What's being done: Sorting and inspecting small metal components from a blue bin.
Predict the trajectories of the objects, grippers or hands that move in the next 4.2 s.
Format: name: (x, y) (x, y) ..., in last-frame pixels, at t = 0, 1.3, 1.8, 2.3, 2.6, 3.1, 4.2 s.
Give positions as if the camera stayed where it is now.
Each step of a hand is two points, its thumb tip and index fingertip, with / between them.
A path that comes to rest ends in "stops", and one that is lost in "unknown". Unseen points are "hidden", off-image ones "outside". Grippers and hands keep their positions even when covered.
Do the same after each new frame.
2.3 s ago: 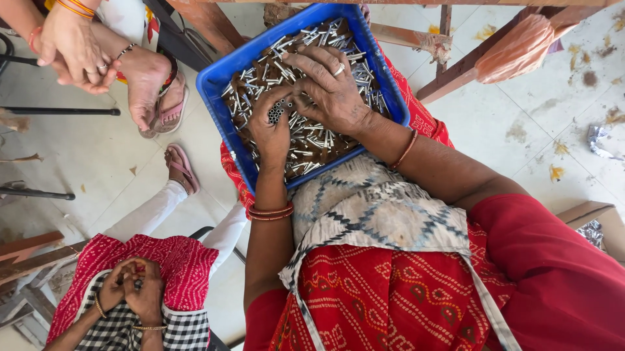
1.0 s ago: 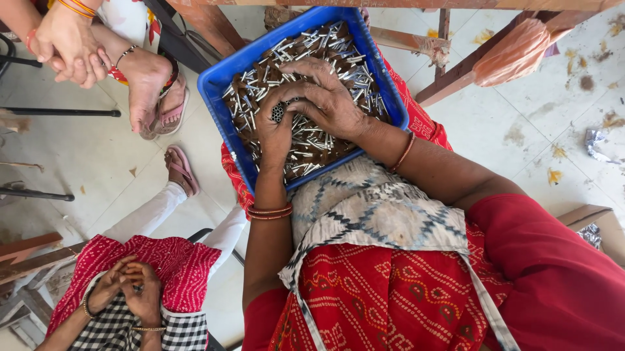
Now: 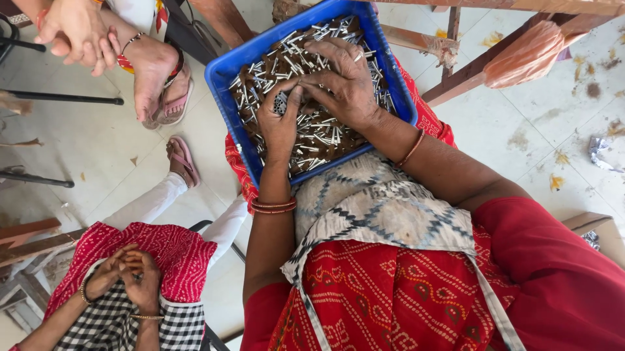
right hand: (305, 89)/(306, 75) (300, 101)/(296, 87) (309, 87)/(307, 74) (311, 92)/(315, 82) (298, 111)/(288, 98) (310, 83)/(311, 73) (309, 93)/(318, 85)

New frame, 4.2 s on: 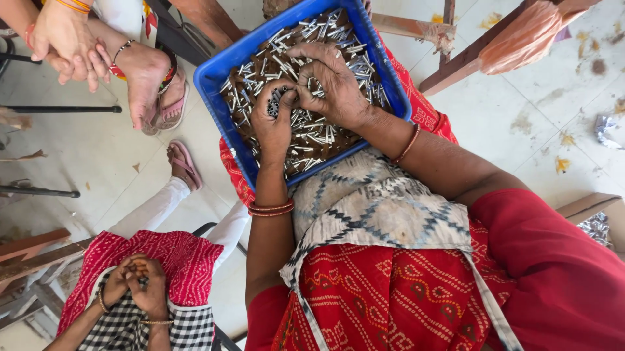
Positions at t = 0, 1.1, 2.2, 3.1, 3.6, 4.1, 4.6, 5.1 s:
bunch of small silver metal tubes: (274, 103) (276, 114) (272, 97) (268, 100) (273, 102) (279, 98) (284, 101) (289, 100)
left hand: (294, 89)/(292, 87) (294, 99)/(293, 83) (294, 89)/(287, 82) (282, 87)/(286, 82) (288, 93)/(286, 85) (297, 87)/(293, 81) (299, 89)/(298, 82) (300, 93)/(299, 80)
right hand: (298, 94)/(306, 86) (286, 120)/(279, 106) (299, 92)/(297, 77) (302, 82)/(294, 73) (290, 96)/(282, 82) (303, 86)/(298, 73) (306, 92)/(306, 79) (309, 94)/(313, 85)

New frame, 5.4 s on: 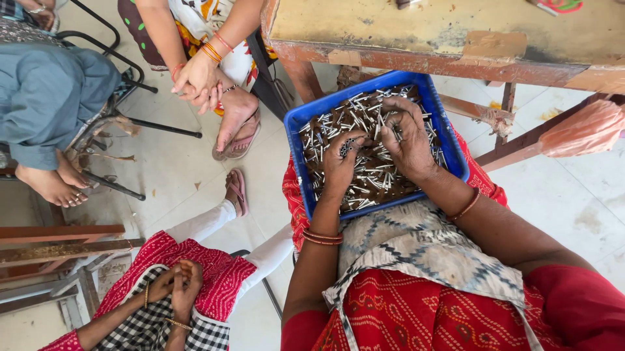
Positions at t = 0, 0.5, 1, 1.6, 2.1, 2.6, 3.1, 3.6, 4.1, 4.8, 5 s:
left hand: (362, 140)/(363, 133) (364, 143)/(364, 135) (360, 151)/(363, 134) (362, 141)/(363, 133) (366, 147)/(363, 141) (363, 144)/(360, 140) (355, 143)/(355, 136) (359, 148)/(349, 122) (360, 141)/(355, 134) (358, 146)/(360, 138) (361, 147)/(363, 140)
right hand: (382, 129)/(389, 126) (373, 140)/(369, 127) (365, 152)/(359, 138) (374, 135)/(379, 130) (370, 143)/(371, 136) (377, 131)/(374, 126) (375, 133)/(372, 127) (354, 154)/(351, 141) (365, 138)/(361, 127) (366, 146)/(370, 138) (373, 138)/(379, 137)

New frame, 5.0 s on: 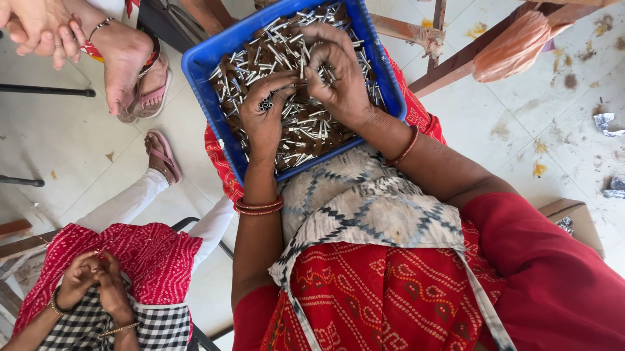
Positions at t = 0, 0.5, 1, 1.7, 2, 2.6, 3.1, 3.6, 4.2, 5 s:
bunch of small silver metal tubes: (266, 103) (277, 100) (268, 102) (274, 85) (276, 89) (268, 105) hidden hidden hidden hidden
left hand: (292, 89)/(293, 80) (299, 90)/(248, 47) (292, 89)/(279, 62) (208, 91)/(266, 52) (290, 91)/(282, 68) (280, 93)/(277, 79) (303, 9)/outside outside outside outside
right hand: (304, 77)/(311, 75) (284, 111)/(280, 78) (293, 76)/(287, 74) (285, 104)/(285, 88) (288, 93)/(288, 88) (287, 98)/(283, 71) (335, 61)/(323, 49) (334, 68)/(324, 56) (338, 74)/(324, 64) (329, 79)/(321, 67)

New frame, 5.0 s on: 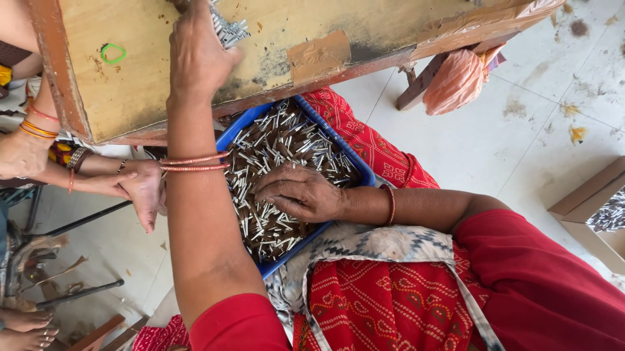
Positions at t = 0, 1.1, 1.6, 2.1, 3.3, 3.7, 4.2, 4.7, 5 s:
bunch of small silver metal tubes: hidden hidden (259, 186) (253, 178) (258, 186) (257, 178) (257, 169) hidden hidden
banded bundle of silver and brown tubes: (223, 26) (211, 11) (211, 11) (211, 11) hidden hidden hidden hidden hidden
left hand: (233, 46)/outside (284, 189)/(279, 166) (277, 183)/(269, 168) (269, 176)/(261, 160) (289, 183)/(262, 154) (284, 190)/(267, 157) (276, 168)/(262, 145) (291, 171)/(281, 145) (288, 171)/(276, 149)
right hand: (270, 204)/(260, 198) (281, 228)/(249, 201) unknown

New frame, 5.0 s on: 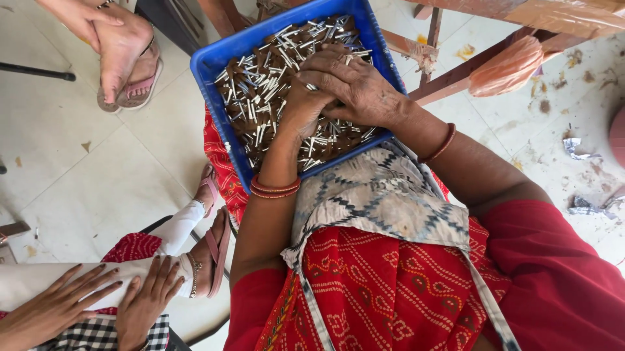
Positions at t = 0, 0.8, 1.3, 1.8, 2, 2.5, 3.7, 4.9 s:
left hand: (342, 88)/(337, 60) (283, 68)/(297, 45) (278, 71)/(293, 47) (277, 70)/(286, 47) (259, 68)/(267, 36) (279, 69)/(294, 44) (262, 76)/(262, 39) (264, 68)/(278, 34)
right hand: (329, 117)/(300, 73) (288, 45)/(283, 45) (271, 77)/(265, 54) (280, 58)/(268, 30) (284, 88)/(274, 60) (287, 49)/(273, 31) (278, 85)/(269, 53) (283, 84)/(272, 56)

